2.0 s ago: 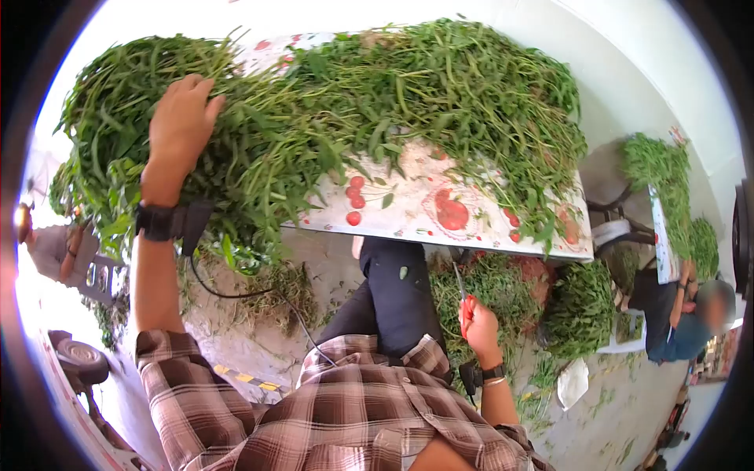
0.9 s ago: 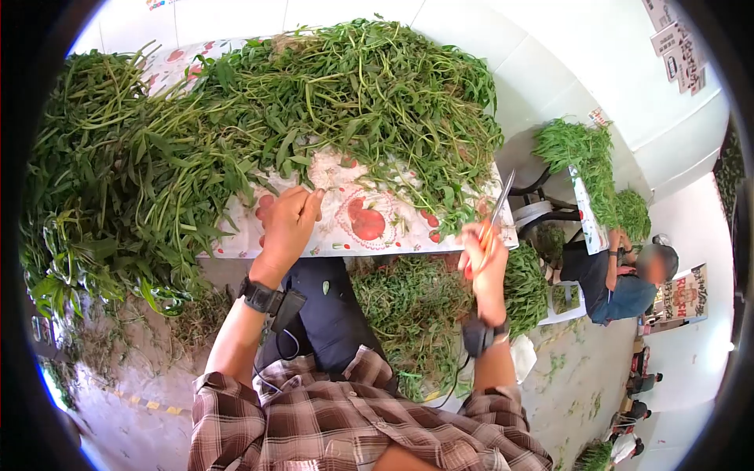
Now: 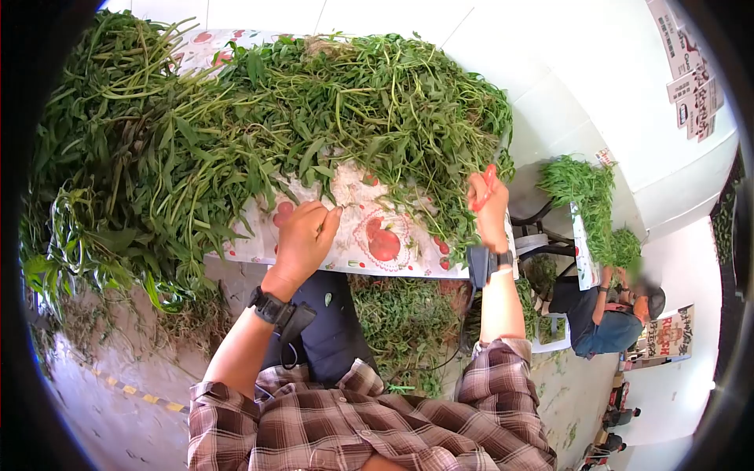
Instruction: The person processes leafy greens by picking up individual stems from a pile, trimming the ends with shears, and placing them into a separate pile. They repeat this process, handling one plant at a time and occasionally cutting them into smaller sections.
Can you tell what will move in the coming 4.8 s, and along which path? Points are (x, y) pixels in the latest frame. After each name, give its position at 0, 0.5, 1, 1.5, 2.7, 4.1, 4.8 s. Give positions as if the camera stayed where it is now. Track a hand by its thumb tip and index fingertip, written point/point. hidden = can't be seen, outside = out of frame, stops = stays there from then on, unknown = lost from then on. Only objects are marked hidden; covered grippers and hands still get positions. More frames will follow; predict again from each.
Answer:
red-handled scissors: (491, 172) (560, 243) (568, 262) (559, 305) (480, 154) (435, 151) (434, 151)
pale stem with broad leaves: (471, 151) (533, 183) (545, 195) (548, 237) hidden hidden hidden
left hand: (337, 214)/(322, 228) (337, 214)/(322, 228) (337, 214)/(322, 229) (337, 214)/(323, 230) (338, 218)/(324, 232) (273, 241)/(274, 226) (184, 235)/(142, 192)
right hand: (473, 174)/(471, 181) (542, 236)/(539, 238) (549, 257)/(547, 256) (553, 302)/(551, 301) (464, 161)/(462, 158) (434, 164)/(437, 161) (433, 163)/(436, 159)

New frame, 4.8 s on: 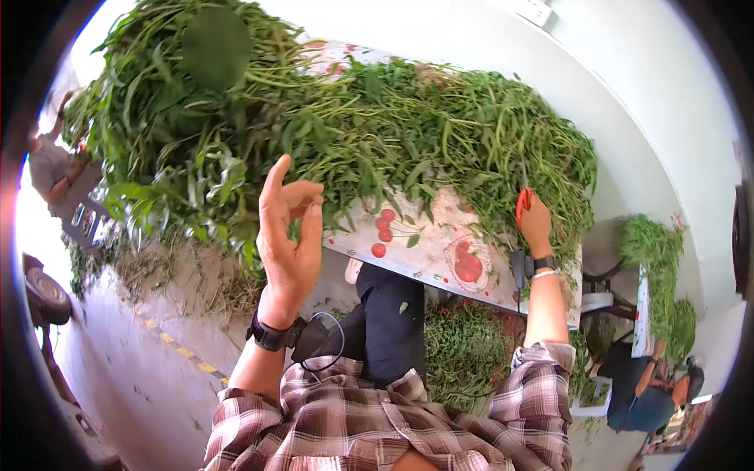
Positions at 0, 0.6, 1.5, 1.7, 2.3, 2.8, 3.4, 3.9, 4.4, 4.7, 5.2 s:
red-handled scissors: (524, 191) (572, 207) (561, 206) (580, 234) (607, 304) (599, 316) (606, 350) (601, 404) (573, 391) (568, 383) (566, 366)
forked leafy stem: hidden hidden hidden (550, 226) (548, 315) (548, 315) (556, 336) (559, 395) hidden hidden hidden
left hand: (306, 206)/(279, 159) (419, 224)/(426, 195) (416, 229)/(426, 219) (417, 228)/(426, 221) (418, 229)/(428, 222) stops
right hand: (522, 202)/(525, 198) (556, 210)/(555, 208) (545, 212)/(546, 215) (562, 240)/(563, 242) (592, 304)/(591, 306) (583, 315)/(586, 316) (591, 349)/(593, 349) (591, 401)/(590, 400) (566, 386)/(562, 386) (559, 378)/(555, 378) (553, 362)/(549, 363)

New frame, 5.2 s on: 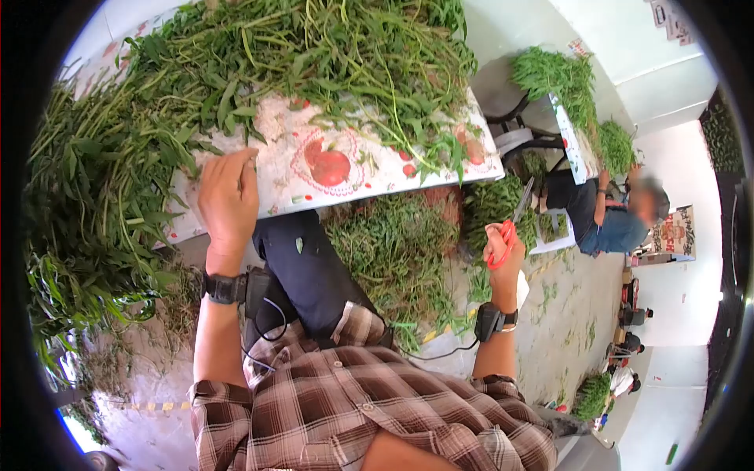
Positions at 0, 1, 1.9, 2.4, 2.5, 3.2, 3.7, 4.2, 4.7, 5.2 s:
red-handled scissors: (510, 226) (401, 109) (399, 32) (467, 47) (489, 56) (550, 110) (563, 221) (546, 225) (463, 100) (355, 65)
thick stalk with drooping leaves: hidden hidden (360, 36) (403, 47) (420, 51) (478, 76) (503, 205) hidden hidden hidden
right hand: (492, 227)/(488, 229) (404, 124)/(404, 128) (382, 38)/(385, 45) (441, 46)/(441, 49) (464, 55)/(464, 55) (537, 101)/(537, 95) (551, 216)/(546, 209) (531, 224)/(529, 219) (440, 108)/(437, 106) (350, 78)/(366, 79)

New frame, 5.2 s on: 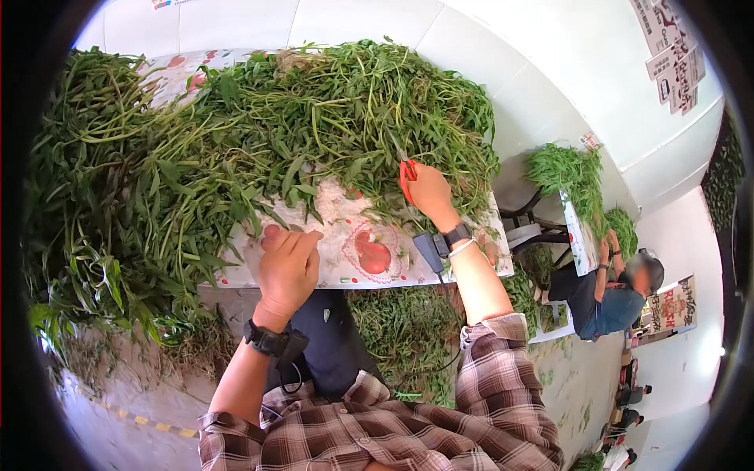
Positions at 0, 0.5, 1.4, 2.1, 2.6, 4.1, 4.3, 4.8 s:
red-handled scissors: (404, 166) (488, 182) (481, 229) (474, 187) (341, 126) (584, 166) (600, 192) (634, 247)
long water spinach stem: hidden hidden hidden hidden (319, 129) (514, 143) (531, 161) (570, 195)
right hand: (399, 178)/(411, 180) (472, 183)/(479, 192) (468, 238)/(466, 241) (457, 195)/(453, 194) (330, 144)/(334, 140) (568, 151)/(572, 153) (589, 176)/(591, 174) (632, 228)/(634, 229)

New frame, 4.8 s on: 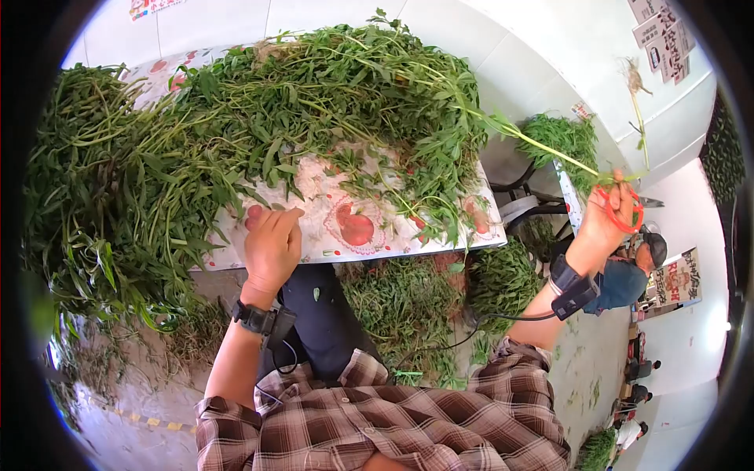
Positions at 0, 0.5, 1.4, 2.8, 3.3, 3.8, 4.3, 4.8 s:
red-handled scissors: (628, 205) (598, 207) (468, 240) (414, 286) (426, 303) (391, 271) (356, 260) (353, 250)
long water spinach stem: (554, 153) (515, 189) (420, 238) (368, 235) (332, 240) (277, 254) (245, 257) (236, 252)
left hand: (291, 224)/(299, 215) (292, 224)/(300, 215) (401, 259)/(405, 240) (351, 239)/(368, 223) (348, 242)/(352, 231) (305, 241)/(316, 242) (268, 244)/(286, 254) (255, 238)/(272, 251)
right hand: (624, 185)/(626, 186) (584, 192)/(586, 188) (438, 240)/(444, 238) (401, 291)/(394, 294) (418, 307)/(403, 313) (394, 285)/(372, 292) (360, 272)/(343, 287) (349, 259)/(345, 279)

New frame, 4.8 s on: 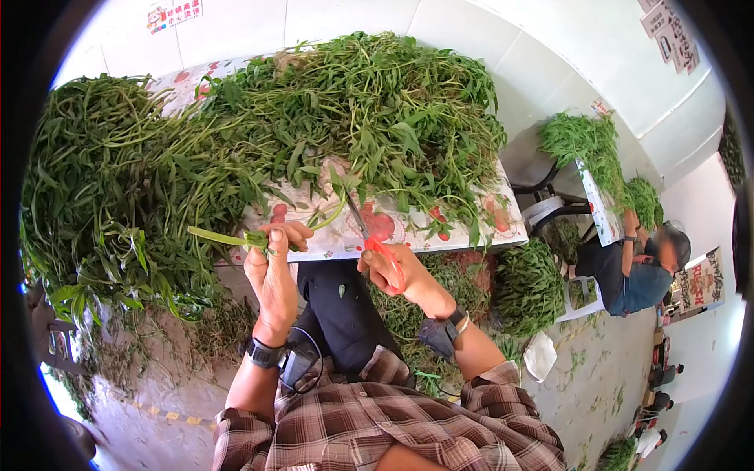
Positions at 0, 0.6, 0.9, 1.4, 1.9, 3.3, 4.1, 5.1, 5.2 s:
red-handled scissors: (371, 244) (382, 275) (411, 273) (351, 173) (462, 91) (455, 84) (426, 123) (449, 166) (457, 175)
long water spinach stem: (259, 241) (245, 218) (243, 211) (281, 210) (281, 212) (334, 197) (351, 246) hidden hidden
slender stem with long leaves: hidden hidden hidden hidden (409, 124) (391, 196) (370, 210) hidden hidden
left hand: (277, 228)/(293, 242) (247, 205)/(271, 211) (242, 191)/(265, 196) (283, 195)/(298, 205) (286, 198)/(302, 205) (335, 193)/(363, 182) (362, 255)/(354, 236) (112, 165)/(111, 136) (121, 164)/(120, 132)
right hand: (366, 252)/(364, 272) (377, 288)/(383, 298) (406, 292)/(410, 294) (359, 188)/(358, 181) (436, 96)/(434, 102) (432, 104)/(428, 120) (399, 148)/(404, 151) (436, 182)/(429, 189) (441, 185)/(435, 193)

